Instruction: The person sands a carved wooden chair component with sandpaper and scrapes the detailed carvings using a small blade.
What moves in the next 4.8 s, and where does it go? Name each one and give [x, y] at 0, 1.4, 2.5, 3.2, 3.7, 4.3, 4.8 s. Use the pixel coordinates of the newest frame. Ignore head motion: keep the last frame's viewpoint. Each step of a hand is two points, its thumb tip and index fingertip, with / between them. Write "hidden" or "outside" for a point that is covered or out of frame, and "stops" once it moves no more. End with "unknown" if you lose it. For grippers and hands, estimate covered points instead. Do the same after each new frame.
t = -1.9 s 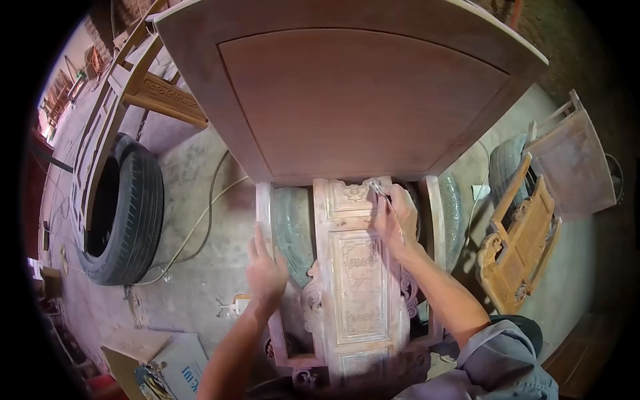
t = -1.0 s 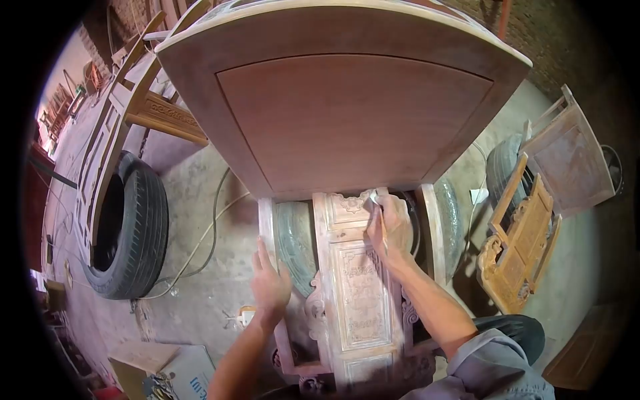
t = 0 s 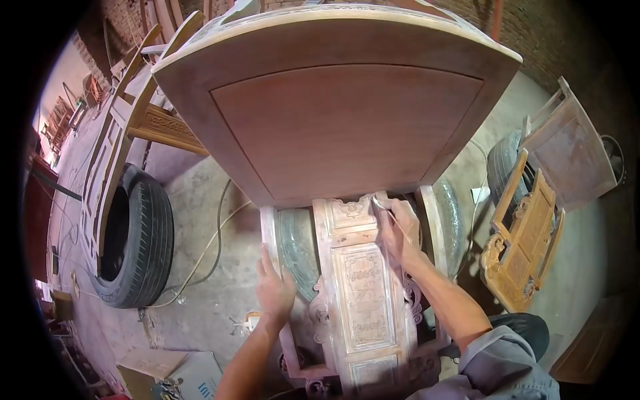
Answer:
small scraper blade with orange handle: [392, 218] [390, 202] [399, 203] [394, 211] [375, 203] [363, 207] [364, 209]
right hand: [382, 213]/[382, 205] [384, 202]/[381, 196] [383, 201]/[381, 197] [378, 208]/[372, 204] [355, 206]/[352, 200] [348, 202]/[348, 197] [348, 203]/[348, 200]

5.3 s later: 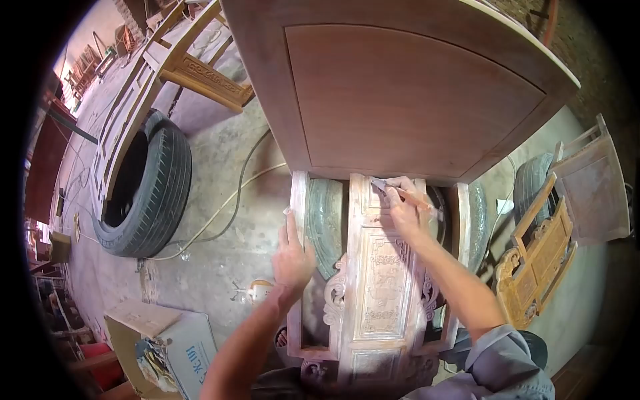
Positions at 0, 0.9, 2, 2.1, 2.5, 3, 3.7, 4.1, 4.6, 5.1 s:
small scraper blade with orange handle: [404, 195] [396, 199] [381, 203] [376, 207] [378, 208] [380, 206] [392, 204] [384, 205] [395, 199] [391, 196]
right hand: [388, 186]/[388, 183] [381, 192]/[380, 187] [375, 196]/[376, 192] [370, 197]/[371, 195] [373, 203]/[373, 197] [374, 195]/[376, 191] [380, 191]/[380, 189] [378, 197]/[381, 194] [379, 191]/[377, 187] [374, 184]/[369, 176]

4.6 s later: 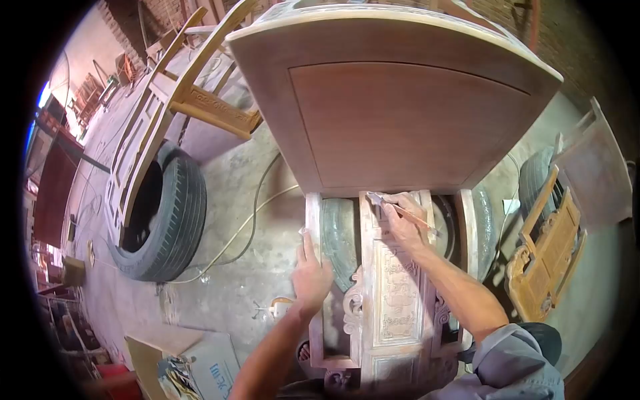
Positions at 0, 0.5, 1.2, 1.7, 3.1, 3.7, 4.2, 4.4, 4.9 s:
small scraper blade with orange handle: [402, 211] [398, 208] [384, 211] [336, 203] [367, 374] [367, 381] [369, 379] [359, 379] [361, 381]
piece of gray sandpaper: [303, 232] [302, 232] [301, 234] [300, 233] [295, 258] [301, 277] stops
left hand: [323, 257]/[303, 230] [322, 258]/[303, 230] [323, 259]/[304, 231] [323, 259]/[303, 232] [325, 260]/[298, 240] [324, 306]/[304, 294] [323, 305]/[302, 292] [324, 306]/[303, 294] [323, 304]/[306, 297]
right hand: [386, 205]/[384, 201] [382, 199]/[377, 192] [370, 208]/[366, 200] [324, 201]/[319, 195] [357, 373]/[350, 371] [357, 375]/[346, 377] [359, 373]/[347, 375] [350, 374]/[338, 376] [351, 376]/[341, 377]

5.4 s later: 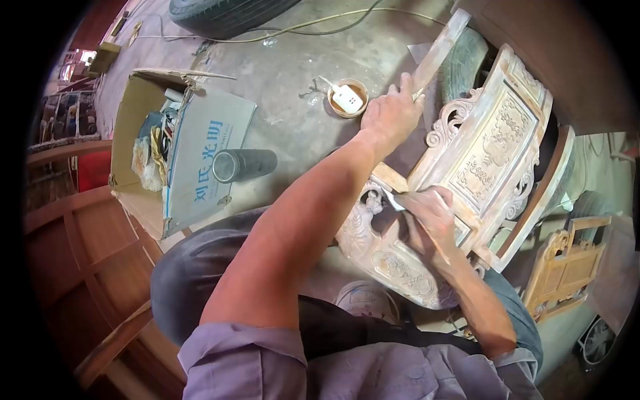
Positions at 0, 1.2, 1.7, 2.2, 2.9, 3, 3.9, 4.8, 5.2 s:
small scraper blade with orange handle: [416, 224] [417, 237] [389, 238] [395, 256] [402, 251] [402, 247] [414, 262] [487, 318] [482, 310]
left hand: [421, 100]/[404, 84] [420, 99]/[402, 81] [421, 100]/[403, 82] [420, 99]/[402, 82] [421, 98]/[402, 85] [420, 98]/[401, 83] [419, 99]/[401, 84] [415, 91]/[394, 69] [418, 92]/[396, 70]
right hand: [405, 209]/[399, 199] [405, 227]/[401, 217] [388, 245]/[381, 222] [392, 241]/[380, 221] [390, 240]/[378, 221] [389, 236]/[378, 217] [402, 247]/[393, 233] [479, 310]/[482, 303] [476, 300]/[478, 291]

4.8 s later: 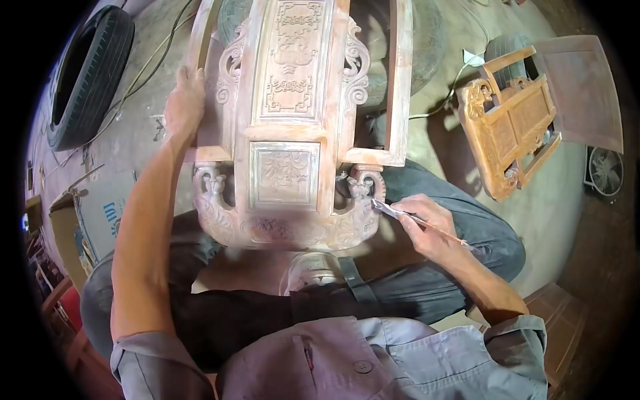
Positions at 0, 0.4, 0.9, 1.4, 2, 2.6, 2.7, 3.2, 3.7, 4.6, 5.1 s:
small scraper blade with orange handle: [418, 221] [404, 215] [404, 202] [409, 213] [396, 209] [412, 211] [430, 215] [396, 254] [417, 232] [363, 234] [347, 258]
right hand: [401, 218]/[397, 208] [391, 209]/[378, 198] [388, 200]/[380, 194] [392, 210]/[380, 201] [390, 206]/[377, 198] [398, 209]/[392, 200] [410, 210]/[407, 204] [378, 249]/[374, 240] [398, 233]/[392, 225] [349, 237]/[342, 232] [331, 253]/[314, 245]

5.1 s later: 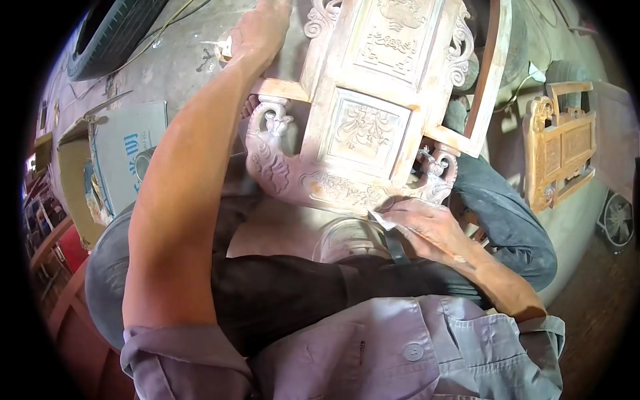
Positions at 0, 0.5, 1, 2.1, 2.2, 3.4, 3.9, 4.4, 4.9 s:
small scraper blade with orange handle: [418, 237] [413, 240] [361, 241] [416, 241] [418, 227] [437, 245] [425, 248] [424, 233] [424, 232]
right hand: [400, 228]/[388, 217] [400, 233]/[386, 220] [354, 231]/[333, 210] [407, 219]/[401, 205] [411, 219]/[408, 207] [419, 226]/[422, 220] [412, 229]/[416, 220] [416, 222]/[414, 210] [415, 222]/[410, 208]

